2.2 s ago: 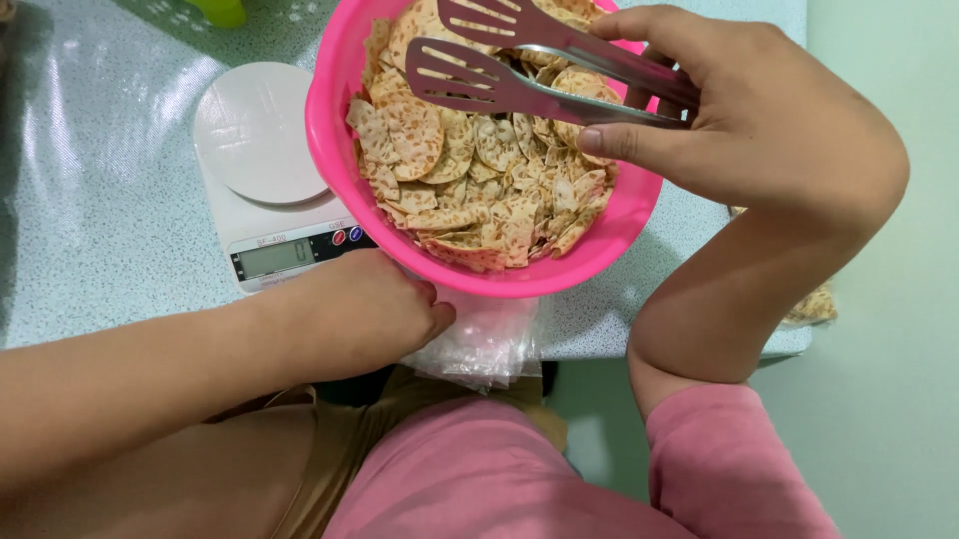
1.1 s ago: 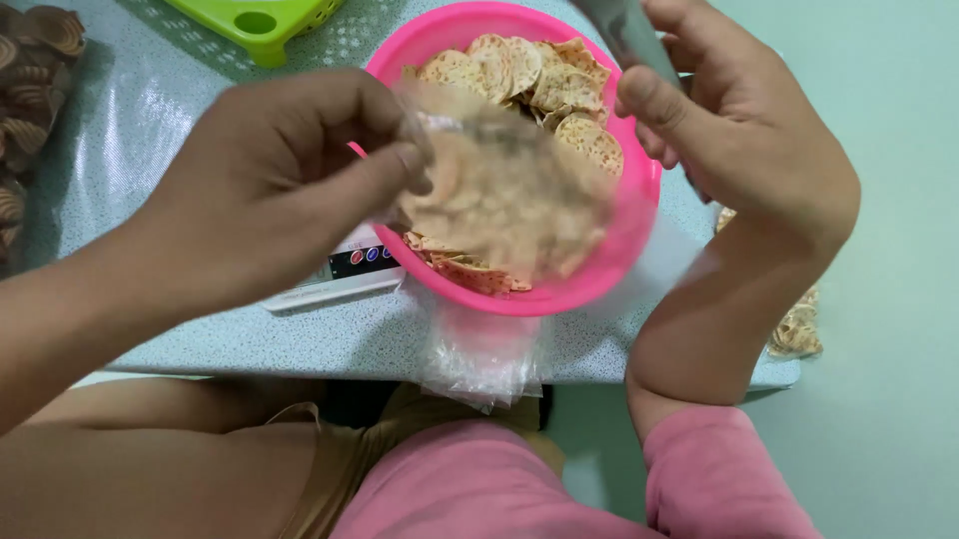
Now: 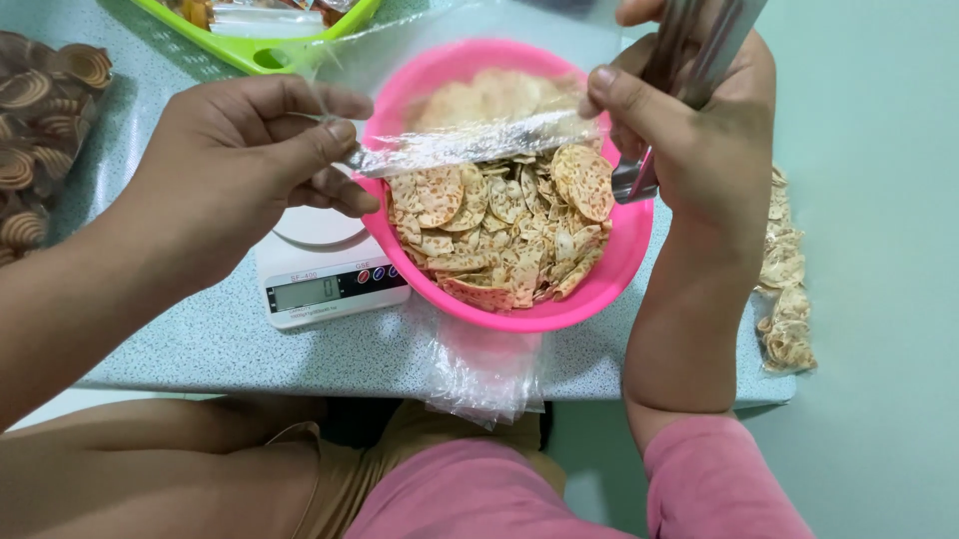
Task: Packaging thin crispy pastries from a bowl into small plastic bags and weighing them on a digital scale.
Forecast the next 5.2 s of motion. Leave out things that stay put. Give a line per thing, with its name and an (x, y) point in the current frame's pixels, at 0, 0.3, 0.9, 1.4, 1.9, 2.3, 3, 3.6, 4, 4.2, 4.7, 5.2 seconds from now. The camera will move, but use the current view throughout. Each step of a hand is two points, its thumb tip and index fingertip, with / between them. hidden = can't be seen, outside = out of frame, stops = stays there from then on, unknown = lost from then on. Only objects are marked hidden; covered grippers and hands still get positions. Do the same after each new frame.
metal slotted tongs: (697, 52) (712, 55) (716, 59) (617, 78) (594, 105) (577, 116) (547, 118) (553, 107) (604, 76) (607, 86) (575, 110) (530, 129)
small clear plastic bag: (472, 105) (463, 101) (455, 145) (420, 276) (391, 246) (400, 238) (422, 240) (420, 246) (434, 186) (430, 184) (425, 177) (427, 190)
left hand: (352, 140)/(365, 120) (319, 78)/(356, 117) (331, 77)/(331, 95) (428, 209)/(450, 181) (426, 195)/(400, 205) (437, 203)/(405, 205) (433, 206)/(437, 207) (445, 221)/(440, 196) (420, 254)/(415, 110) (383, 210)/(409, 119) (351, 220)/(381, 113) (426, 245)/(415, 142)
right hand: (589, 76)/(621, 27) (616, 71)/(638, 20) (607, 88)/(620, 28) (506, 201)/(495, 141) (485, 176)/(503, 80) (488, 219)/(481, 151) (500, 214)/(485, 175) (477, 255)/(486, 161) (487, 194)/(525, 101) (488, 190)/(529, 110) (485, 207)/(516, 119) (465, 212)/(484, 96)

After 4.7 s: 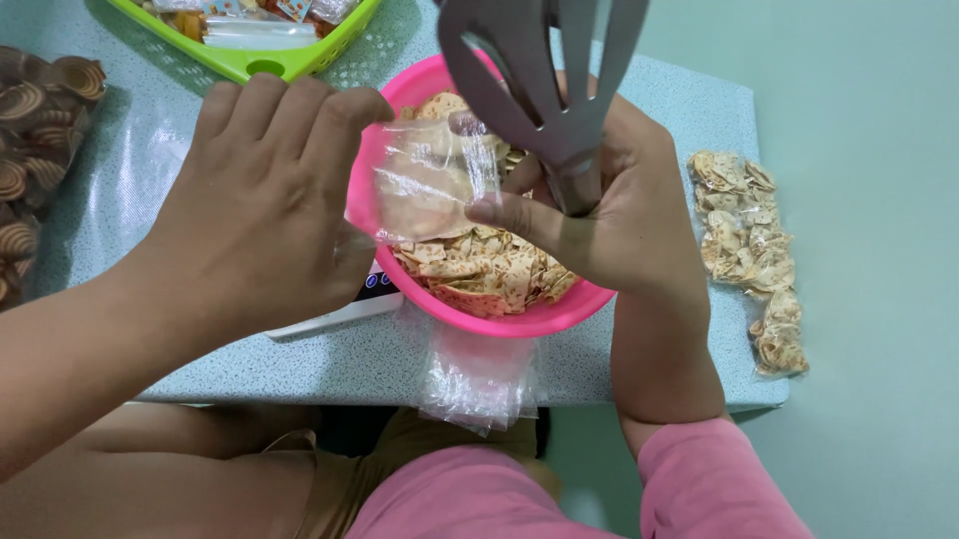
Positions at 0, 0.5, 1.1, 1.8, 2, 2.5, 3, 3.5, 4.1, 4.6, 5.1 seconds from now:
metal slotted tongs: (557, 117) (514, 136) (575, 115) (682, 83) (645, 71) (570, 172) (580, 187) (572, 187) stops
small clear plastic bag: (412, 183) (415, 195) (402, 186) (377, 153) (378, 155) (379, 173) (372, 159) stops
left hand: (341, 226)/(369, 121) (416, 250)/(403, 149) (379, 220)/(376, 160) (361, 226)/(343, 159) (359, 226)/(340, 157) (355, 236)/(347, 175) (350, 230)/(333, 168) (350, 233)/(337, 175) (361, 226)/(336, 180) (354, 233)/(335, 180) (349, 235)/(334, 179)
right hand: (471, 211)/(500, 126) (451, 217)/(468, 103) (468, 200)/(483, 116) (656, 98)/(649, 34) (644, 131)/(626, 41) (599, 223)/(566, 145) (604, 231)/(570, 167) (595, 235)/(569, 169) (594, 233)/(563, 167) stops

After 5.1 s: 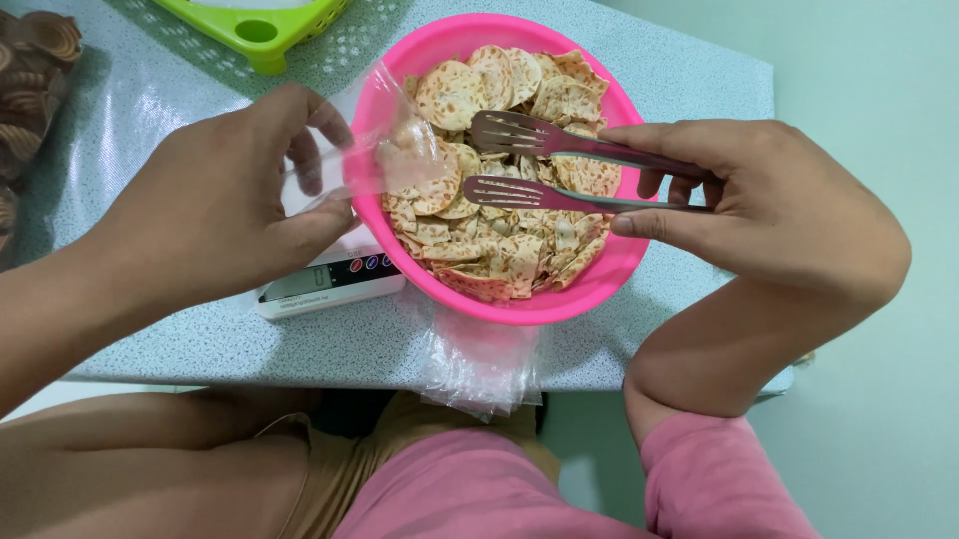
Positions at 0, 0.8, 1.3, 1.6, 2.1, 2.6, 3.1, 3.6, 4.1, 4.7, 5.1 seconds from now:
metal slotted tongs: (590, 168) (649, 161) (609, 96) (600, 84) (655, 80) (578, 139) (580, 76) (586, 158) (583, 176) (573, 163) (604, 177)
small clear plastic bag: (375, 142) (378, 141) (378, 143) (373, 143) (373, 139) (345, 159) (378, 147) (379, 151) (381, 152) (380, 157) (379, 160)
large round crispy pastry: (491, 78) (491, 78) (491, 78) (483, 51) (464, 30) (394, 133) (446, 57) (444, 85) stops
left hand: (352, 217)/(335, 156) (352, 209)/(339, 157) (352, 210)/(341, 159) (350, 210)/(341, 158) (358, 214)/(361, 159) (369, 213)/(358, 167) (360, 211)/(362, 167) (357, 214)/(363, 174) (354, 215)/(366, 181) (355, 217)/(369, 188) (350, 218)/(364, 189)
right hand: (616, 224)/(582, 140) (666, 222)/(676, 139) (623, 138)/(619, 103) (621, 121)/(620, 97) (675, 141)/(687, 71) (614, 193)/(605, 126) (607, 121)/(600, 76) (606, 192)/(614, 145) (594, 217)/(599, 159) (596, 198)/(591, 154) (634, 206)/(615, 178)

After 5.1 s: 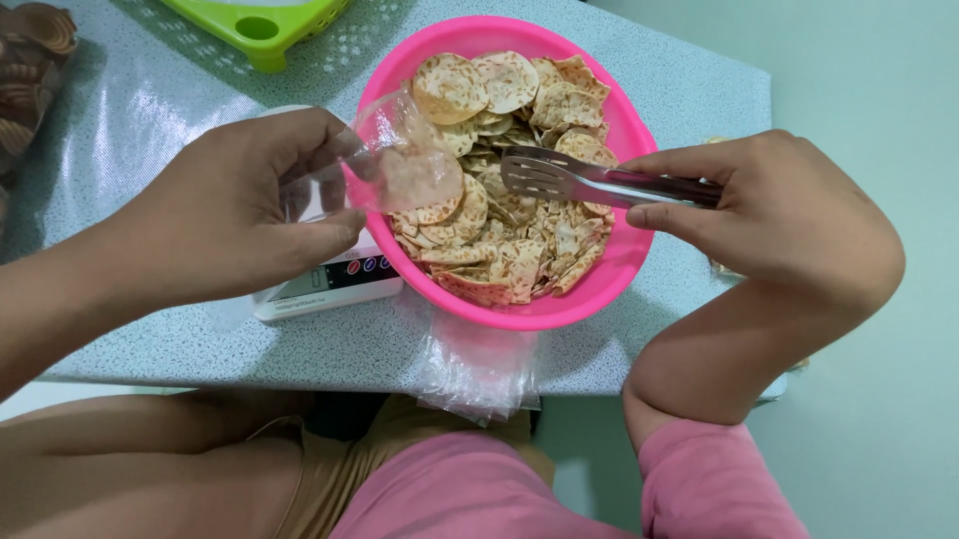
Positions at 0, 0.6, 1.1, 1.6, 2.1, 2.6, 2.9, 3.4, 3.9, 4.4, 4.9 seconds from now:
metal slotted tongs: (607, 183) (569, 177) (577, 187) (583, 187) (663, 135) (689, 111) (662, 84) (622, 170) (585, 174) (566, 155) (551, 157)
small clear plastic bag: (382, 162) (387, 169) (387, 169) (385, 167) (385, 152) (419, 133) (413, 127) (368, 121) (370, 127) stops
pale round crispy pastry: hidden hidden (510, 184) (514, 182) (540, 123) (550, 80) (571, 46) (499, 72) stops
left hand: (352, 219)/(367, 190) (356, 222)/(375, 202) (354, 216)/(374, 201) (357, 215)/(369, 200) (360, 212)/(371, 181) (386, 207)/(385, 167) (380, 201)/(375, 164) (345, 196)/(353, 154) (342, 194)/(347, 159) stops
right hand: (637, 213)/(618, 184) (597, 213)/(588, 164) (605, 215)/(596, 181) (603, 209)/(593, 187) (700, 187)/(684, 137) (718, 167)/(713, 108) (683, 134)/(683, 86) (641, 206)/(637, 158) (604, 209)/(605, 153) (576, 201)/(591, 129) (560, 193)/(562, 122)

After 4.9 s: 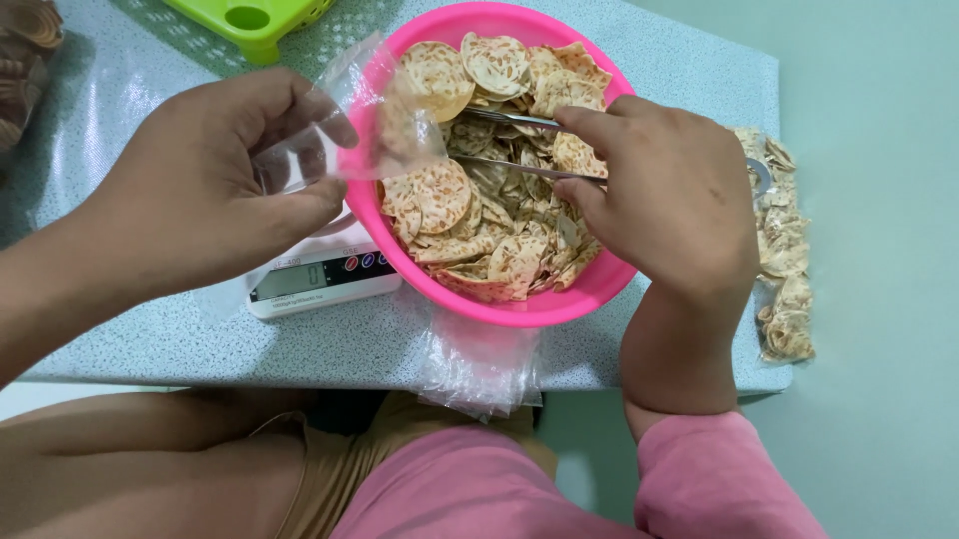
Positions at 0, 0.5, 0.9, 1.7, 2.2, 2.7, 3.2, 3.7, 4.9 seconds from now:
metal slotted tongs: (551, 148) (548, 132) (577, 135) (733, 86) (698, 140) (659, 174) (665, 157) (686, 97) (804, 42)
small clear plastic bag: (363, 123) (364, 126) (367, 124) (407, 120) (452, 109) (463, 159) (474, 148) (465, 139) (518, 167)
bunch of crispy pastry pieces: hidden (488, 117) (487, 109) (555, 36) (510, 106) (471, 157) (474, 156) (481, 135) (436, 204)
left hand: (335, 191)/(337, 154) (336, 194)/(340, 160) (334, 194)/(338, 158) (370, 197)/(364, 166) (422, 208)/(426, 143) (458, 234)/(437, 168) (481, 193)/(490, 163) (492, 165)/(488, 145) (471, 311)/(502, 211)
right hand: (562, 185)/(563, 111) (563, 170)/(565, 107) (597, 168)/(597, 120) (742, 146)/(745, 77) (732, 202)/(727, 126) (704, 234)/(678, 162) (707, 220)/(679, 142) (717, 162)/(703, 81) (652, 142)/(656, 114)

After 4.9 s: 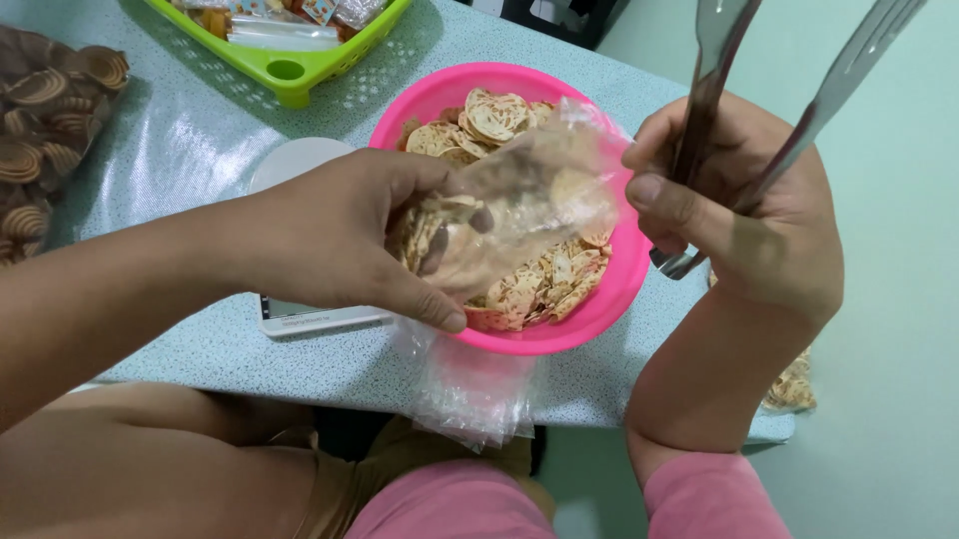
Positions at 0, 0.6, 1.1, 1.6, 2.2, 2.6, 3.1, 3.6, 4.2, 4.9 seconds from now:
metal slotted tongs: (757, 105) (745, 115) (667, 143) (710, 112) (613, 199) (594, 244) (590, 237) (689, 174) (575, 204) (664, 165)
small clear plastic bag: (509, 202) (495, 163) (450, 175) (360, 103) (382, 204) (388, 190) (377, 184) (372, 155) (367, 169) (413, 235)
bunch of crispy pastry pieces: (435, 232) (415, 209) (373, 195) (269, 128) (299, 224) (309, 212) (302, 204) (301, 188) (314, 200) (308, 240)
small clump of crispy pastry pieces: hidden hidden hidden hidden hidden hidden (509, 236) (599, 107) (407, 188) (381, 251)
left hand: (460, 330)/(496, 242) (388, 230)/(406, 184) (387, 200)/(408, 151) (306, 115)/(295, 54) (304, 168)/(334, 154) (310, 153)/(335, 142) (297, 142)/(321, 135) (295, 135)/(305, 119) (316, 142)/(341, 130) (317, 144)/(355, 202)
right hand: (629, 185)/(633, 161) (633, 166)/(638, 158) (559, 217)/(546, 189) (754, 118)/(622, 73) (640, 223)/(610, 183) (603, 263)/(582, 215) (614, 249)/(599, 229) (706, 217)/(693, 161) (613, 250)/(585, 180) (687, 216)/(672, 151)

